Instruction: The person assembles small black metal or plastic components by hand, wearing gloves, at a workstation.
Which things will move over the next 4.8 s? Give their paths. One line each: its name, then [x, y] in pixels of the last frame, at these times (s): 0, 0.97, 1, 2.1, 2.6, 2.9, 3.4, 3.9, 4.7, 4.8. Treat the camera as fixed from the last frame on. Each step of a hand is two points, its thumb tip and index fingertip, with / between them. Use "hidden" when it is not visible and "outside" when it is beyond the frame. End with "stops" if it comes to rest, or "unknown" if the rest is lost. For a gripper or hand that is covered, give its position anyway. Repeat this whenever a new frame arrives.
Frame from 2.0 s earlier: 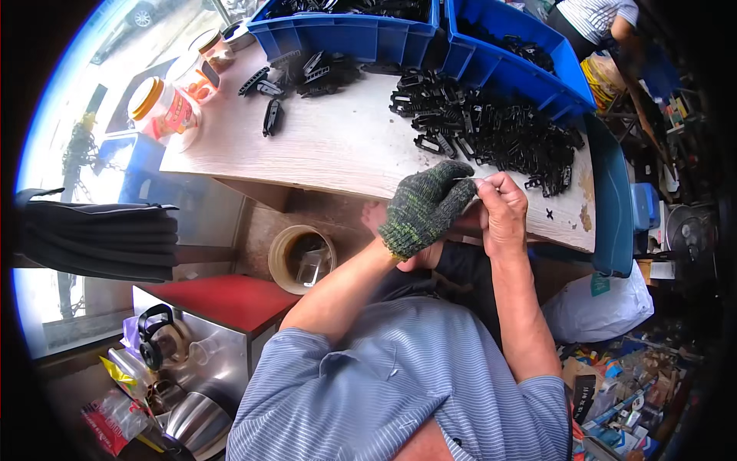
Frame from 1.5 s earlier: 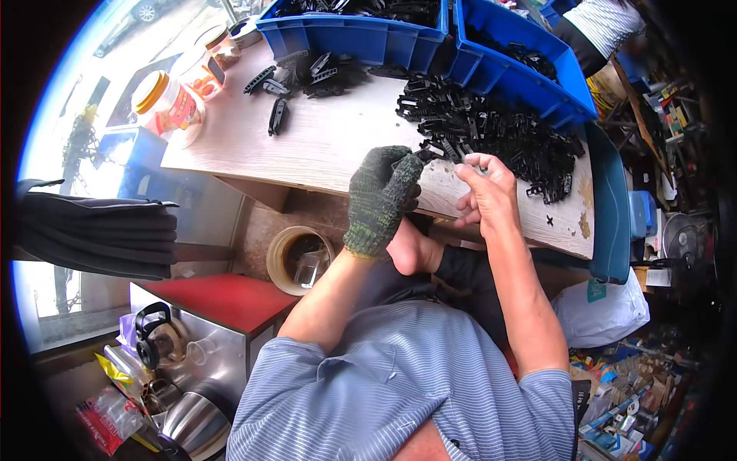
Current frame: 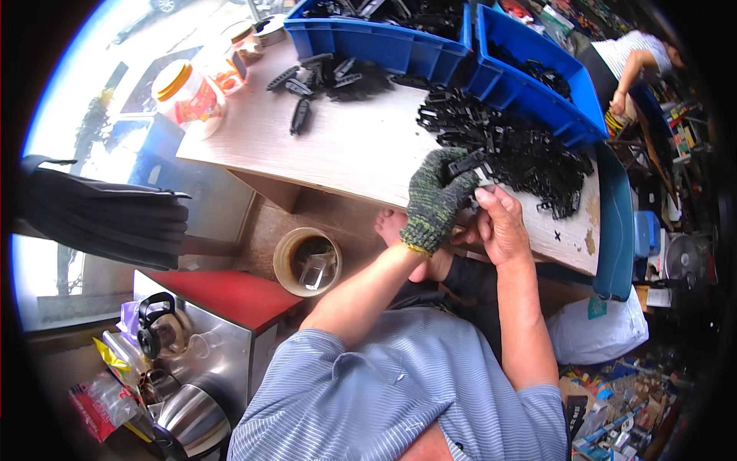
black plastic clip body: [466, 163] [457, 175] [459, 176] [480, 202] [514, 225] [590, 228] hidden hidden hidden hidden
black plastic clip body: [301, 115] [301, 115] [301, 115] [301, 115] [301, 115] [301, 115] [301, 115] [301, 115] [339, 119] [344, 120]
small black metal frame: [484, 182] [487, 201] [492, 200] hidden hidden hidden hidden hidden hidden hidden
left hand: [472, 177]/[463, 158] [462, 190]/[458, 171] [463, 191]/[459, 173] [469, 198]/[470, 197] [507, 226]/[504, 217] [542, 218]/[548, 199] [541, 211]/[544, 189] [547, 218]/[546, 206] [326, 99]/[303, 91] [309, 101]/[292, 99]
right hand: [483, 191]/[478, 199] [501, 192]/[497, 196] [508, 191]/[505, 195] [496, 196]/[492, 209] [522, 222]/[521, 240] [607, 238]/[590, 261] [570, 216]/[556, 222] [548, 219]/[541, 227] [538, 219]/[534, 227] [535, 218]/[531, 228]

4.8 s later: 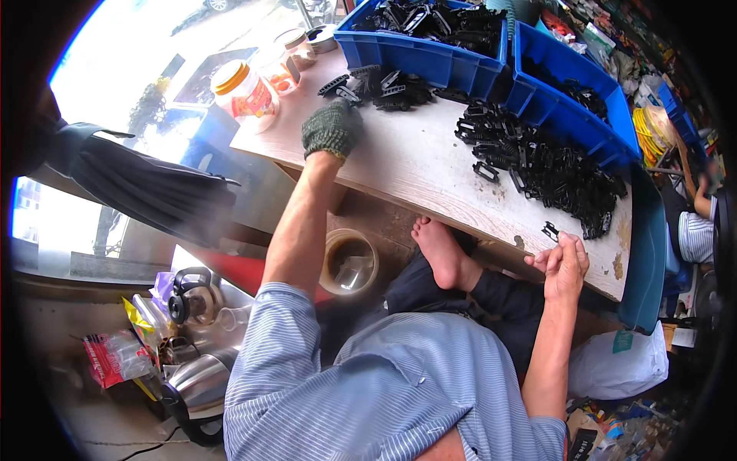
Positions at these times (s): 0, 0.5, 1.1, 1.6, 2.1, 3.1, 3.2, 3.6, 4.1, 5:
black plastic clip body: [387, 125] [409, 129] [445, 141] [435, 141] [500, 197] [507, 217] [511, 215] [484, 194] [459, 166] [479, 171]
small black metal frame: [552, 232] [550, 228] [551, 232] [548, 228] [534, 209] [517, 216] hidden hidden hidden hidden
small black metal frame: [486, 172] [486, 172] [486, 172] [486, 172] [486, 172] [486, 172] [486, 172] [486, 172] [486, 167] [503, 189]
left hand: [356, 105]/[341, 102] [419, 146]/[410, 106] [445, 156]/[438, 137] [440, 146]/[422, 147] [494, 208]/[495, 187] [509, 227]/[511, 205] [512, 226]/[513, 207] [477, 188]/[478, 185] [461, 181]/[453, 162] [482, 182]/[476, 163]
right hand: [564, 233]/[559, 242] [562, 232]/[558, 240] [562, 235]/[558, 244] [560, 230]/[557, 239] [550, 208]/[547, 218] [529, 213]/[532, 226] [528, 209]/[532, 222] [510, 193]/[516, 195] [488, 177]/[496, 175] [519, 186]/[518, 193]

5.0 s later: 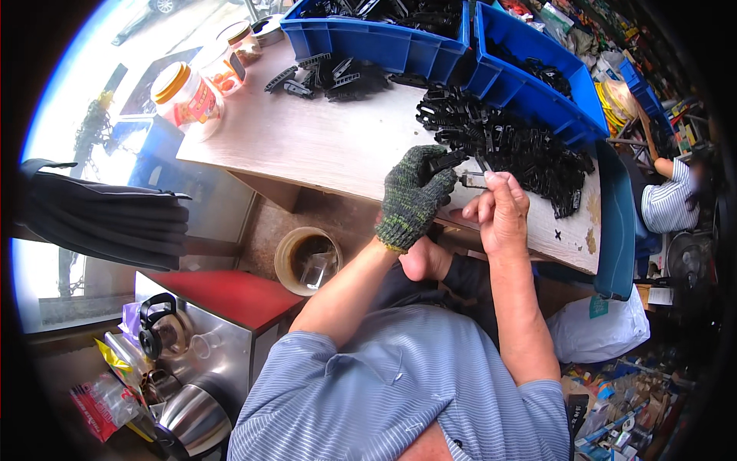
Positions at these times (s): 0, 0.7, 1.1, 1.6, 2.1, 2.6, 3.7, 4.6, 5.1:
black plastic clip body: [447, 161] [464, 189] [480, 206] [585, 216] hidden hidden hidden hidden hidden
left hand: [450, 173]/[442, 153] [466, 198]/[464, 179] [471, 200]/[469, 193] [486, 213]/[490, 199] [488, 217]/[491, 203] [492, 216]/[497, 202] [504, 198]/[503, 185] [471, 157]/[470, 141] [415, 88]/[402, 83]
right hand: [490, 174]/[489, 182] [487, 182]/[487, 192] [485, 195]/[482, 210] [602, 222]/[582, 247] [559, 213]/[558, 215] [563, 218]/[561, 221] [522, 209]/[514, 219] [516, 209]/[510, 215] [513, 208]/[509, 217]

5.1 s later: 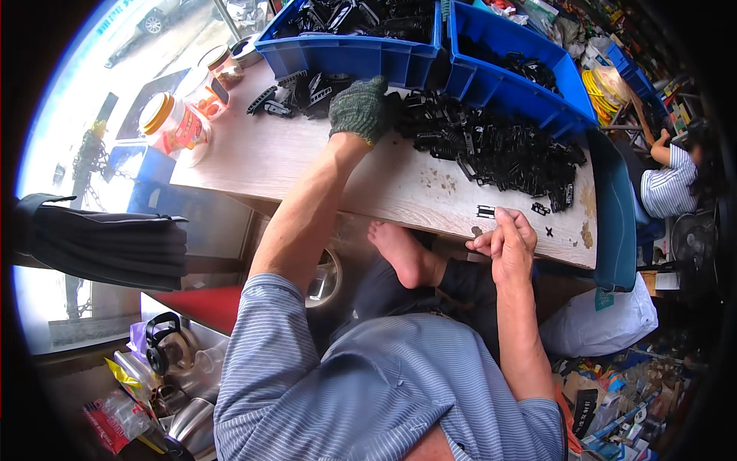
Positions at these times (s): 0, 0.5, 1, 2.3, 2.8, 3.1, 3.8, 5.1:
black plastic clip body: [391, 97] [377, 112] [464, 197] hidden [437, 171] [443, 175] [446, 176] [425, 158]
left hand: [394, 96]/[381, 92] [370, 119]/[362, 116] [457, 210]/[456, 185] [480, 204]/[470, 197] [445, 179]/[432, 166] [449, 184]/[435, 167] [450, 186]/[438, 169] [436, 170]/[429, 152]
right hand: [501, 209]/[497, 218] [503, 210]/[499, 218] [504, 196]/[502, 203] [494, 193]/[497, 205] [472, 172]/[474, 164] [462, 174]/[467, 163] [467, 169]/[467, 169] [467, 176]/[469, 189]

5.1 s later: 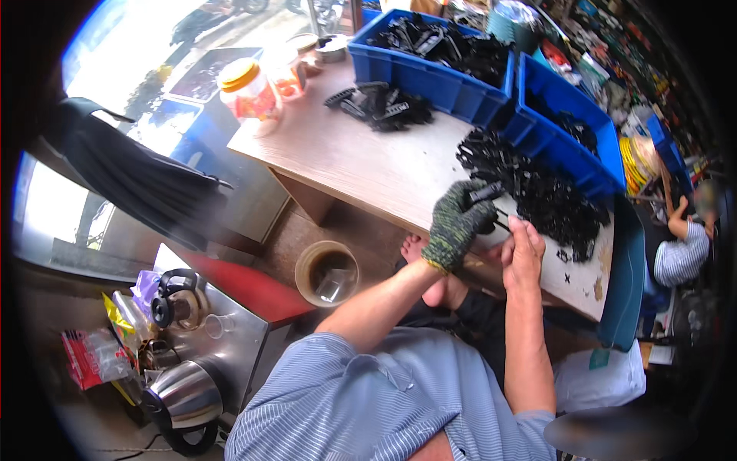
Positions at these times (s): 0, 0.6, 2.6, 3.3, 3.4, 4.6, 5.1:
black plastic clip body: [485, 192] [500, 230] [519, 261] hidden hidden hidden hidden
black plastic clip body: hidden hidden hidden hidden hidden [414, 145] [426, 159]
small black metal frame: [502, 219] [514, 231] hidden hidden hidden hidden hidden
small black metal frame: [563, 255] [563, 255] [563, 255] [563, 255] [563, 255] [521, 252] [520, 251]
left hand: [490, 206]/[486, 189] [501, 242]/[502, 225] [513, 256]/[512, 251] [514, 258]/[517, 249] [514, 258]/[517, 249] [420, 145]/[410, 127] [424, 164]/[417, 159]
right hand: [513, 218]/[511, 229] [527, 227]/[524, 237] [523, 256]/[522, 272] [583, 258]/[575, 270] [579, 257]/[573, 269] [533, 251]/[531, 256] [533, 249]/[530, 256]

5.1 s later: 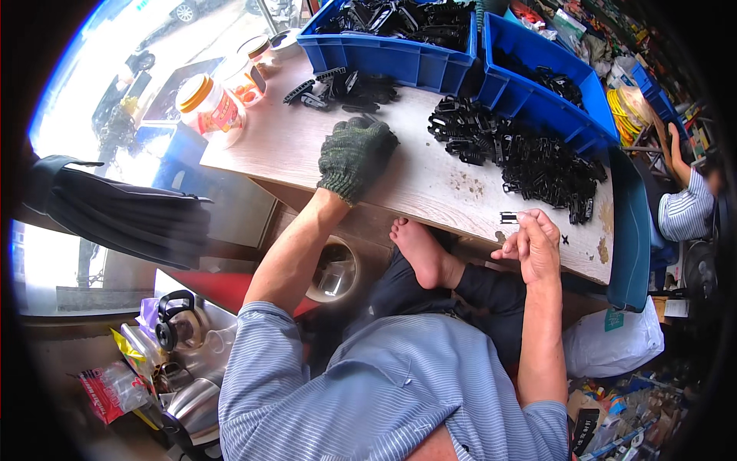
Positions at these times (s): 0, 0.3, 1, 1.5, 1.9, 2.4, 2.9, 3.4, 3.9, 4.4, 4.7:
black plastic clip body: [390, 137] [390, 125] [408, 128] [419, 147] [469, 184] [493, 208] [468, 190] [440, 171] [442, 170] [472, 160] [463, 163]
left hand: [389, 143]/[381, 138] [395, 140]/[390, 133] [416, 134]/[394, 142] [415, 155]/[410, 149] [463, 198]/[459, 177] [487, 222]/[491, 199] [492, 217]/[492, 200] [442, 181]/[434, 166] [445, 180]/[437, 164] [472, 170]/[468, 157] [461, 176]/[460, 155]
right hand: [522, 213]/[521, 221] [522, 215]/[520, 221] [522, 214]/[521, 222] [523, 214]/[522, 222] [531, 203]/[529, 212] [514, 203]/[515, 211] [506, 201]/[509, 208] [483, 165]/[490, 163] [473, 168]/[479, 172] [475, 195]/[477, 199] [466, 195]/[471, 197]

